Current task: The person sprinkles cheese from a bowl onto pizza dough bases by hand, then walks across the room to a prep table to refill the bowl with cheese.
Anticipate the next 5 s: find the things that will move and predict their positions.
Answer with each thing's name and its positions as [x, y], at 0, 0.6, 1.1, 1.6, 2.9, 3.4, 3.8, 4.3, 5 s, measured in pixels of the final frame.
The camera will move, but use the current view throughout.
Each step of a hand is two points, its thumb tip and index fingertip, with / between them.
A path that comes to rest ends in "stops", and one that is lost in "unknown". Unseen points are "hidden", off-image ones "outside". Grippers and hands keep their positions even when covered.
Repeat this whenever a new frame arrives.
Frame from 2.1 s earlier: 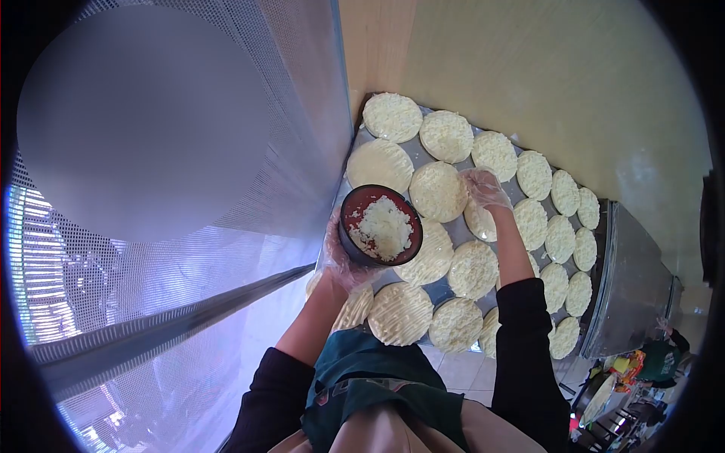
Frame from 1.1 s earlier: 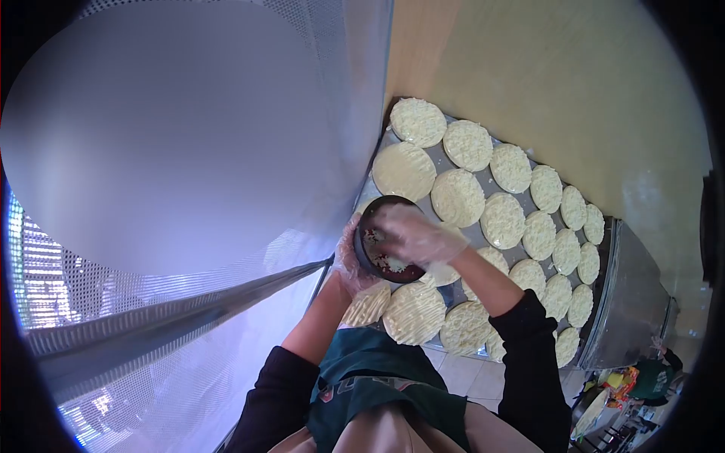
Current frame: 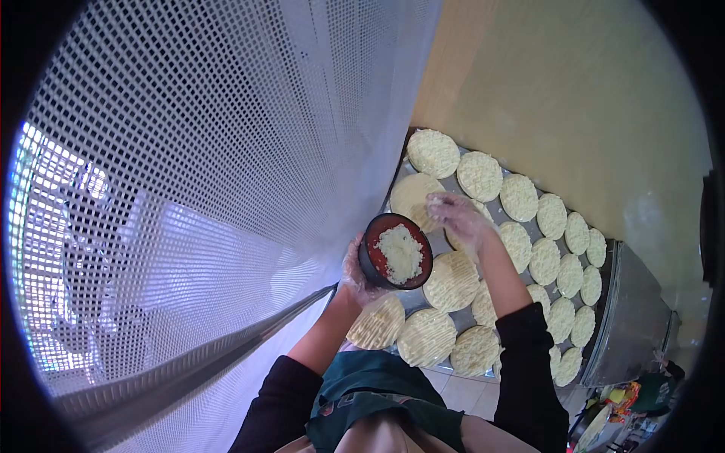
black bowl with red interior: [395, 251] [374, 266] [371, 266] [376, 266] [394, 256] [391, 259] [385, 261] stops
left hand: [361, 233]/[396, 230] [337, 246]/[373, 245] [335, 248]/[370, 247] [340, 249]/[375, 247] [360, 238]/[394, 235] [354, 243]/[387, 240] [348, 247]/[383, 243] [339, 250]/[374, 246] unknown
right hand: [434, 205]/[429, 199] [426, 175]/[420, 173] [411, 188]/[402, 182] [423, 200]/[421, 197] [406, 258]/[392, 245] [444, 183]/[440, 184] [442, 195]/[440, 195] [434, 210]/[429, 208] [411, 202]/[407, 197]

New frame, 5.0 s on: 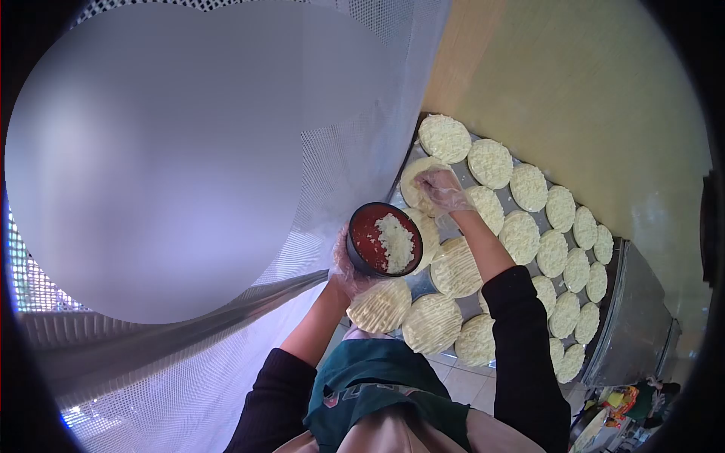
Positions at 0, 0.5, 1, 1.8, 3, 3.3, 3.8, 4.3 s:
black bowl with red interior: [390, 242] [393, 242] [400, 229] [390, 232] stops
right hand: [421, 184]/[417, 179] [403, 276]/[393, 271] [401, 230]/[389, 222] [430, 176]/[428, 177] [418, 166]/[414, 168] [414, 164]/[409, 166] [423, 157]/[418, 158] [441, 170]/[440, 169]

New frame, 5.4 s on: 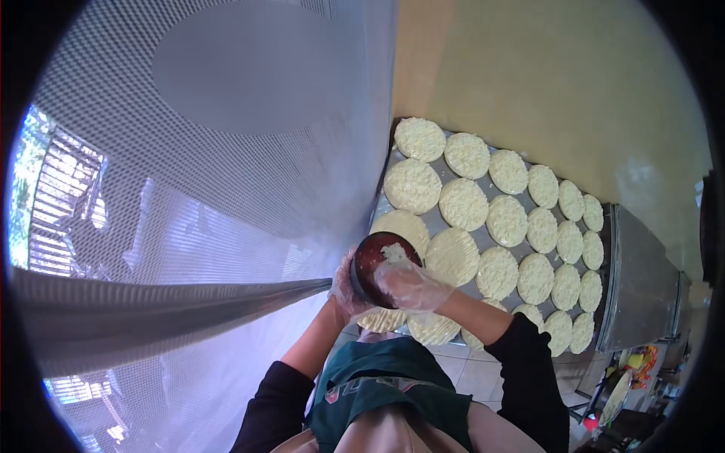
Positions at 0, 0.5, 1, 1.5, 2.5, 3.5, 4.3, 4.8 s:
black bowl with red interior: [385, 267] [380, 277] [373, 256] [399, 270] [430, 292] [385, 292] stops
left hand: [352, 248]/[384, 248] [349, 257]/[384, 259] [335, 238]/[370, 234] [366, 252]/[402, 249] [403, 277]/[431, 283] [345, 282]/[379, 270] [342, 285]/[375, 275] [345, 286]/[379, 276]
right hand: [392, 296]/[381, 285] [376, 311]/[366, 302] [419, 190]/[415, 187] [401, 283]/[402, 273] [422, 304]/[410, 296] [457, 233]/[453, 231] [437, 256]/[435, 254] [450, 268]/[447, 265]

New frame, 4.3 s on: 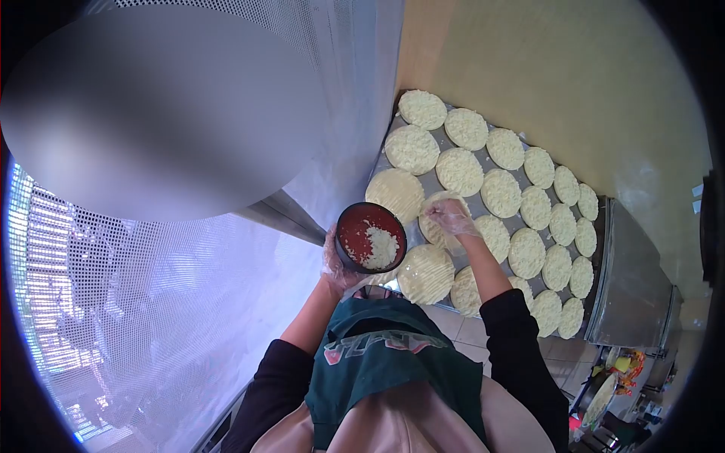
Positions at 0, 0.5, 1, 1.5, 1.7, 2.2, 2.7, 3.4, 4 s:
black bowl with red interior: [370, 238] [374, 238] [380, 237] [388, 238] [392, 238] [395, 241] [399, 242] [406, 248] [407, 236]
right hand: [430, 214]/[428, 212] [442, 227]/[439, 224] [455, 233]/[452, 229] [469, 220]/[468, 217] [472, 214]/[470, 210] [472, 214]/[469, 211] [459, 230]/[460, 226] [395, 258]/[387, 256] [459, 211]/[456, 207]

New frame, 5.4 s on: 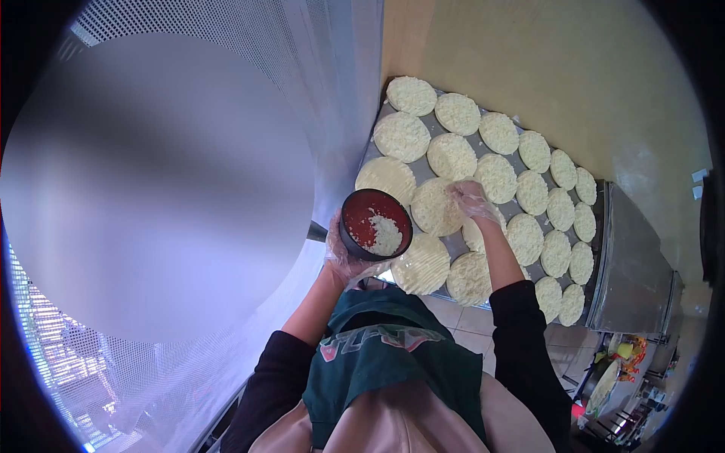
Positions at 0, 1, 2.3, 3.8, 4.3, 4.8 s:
black bowl with red interior: [376, 224] [383, 245] [388, 244] [345, 220] [335, 217] [326, 215]
left hand: [339, 211]/[377, 207] [356, 224]/[389, 227] [352, 225]/[383, 221] [307, 208]/[345, 204] unknown
right hand: [452, 192]/[450, 189] [391, 272]/[388, 266] [442, 218]/[437, 212] [405, 172]/[401, 165] [385, 156]/[380, 158] [377, 173]/[368, 169]

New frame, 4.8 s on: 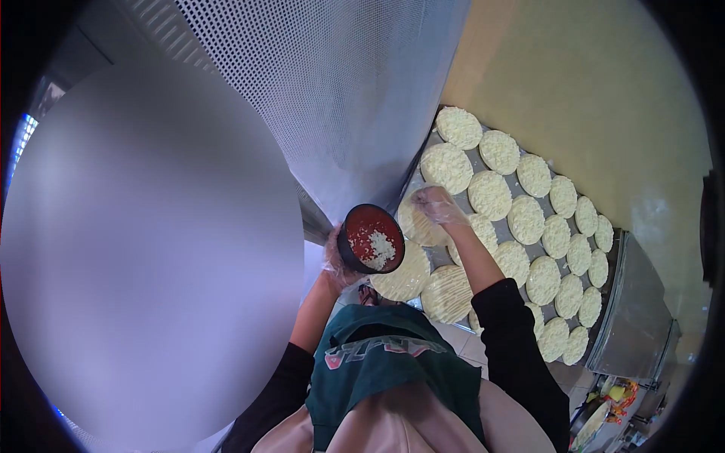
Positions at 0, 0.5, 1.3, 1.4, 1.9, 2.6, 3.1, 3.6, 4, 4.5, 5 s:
black bowl with red interior: [372, 239] [378, 241] hidden hidden hidden [385, 259] [391, 255] [398, 243] [388, 244] [373, 255] [371, 255]
right hand: [422, 203]/[414, 197] [436, 210]/[433, 208] [440, 215]/[436, 211] [437, 211]/[433, 208] [434, 209]/[436, 205] [392, 274]/[391, 256] [379, 266]/[370, 256] [404, 248]/[401, 240] [446, 204]/[443, 200] [447, 213]/[447, 212] [435, 223]/[434, 224]

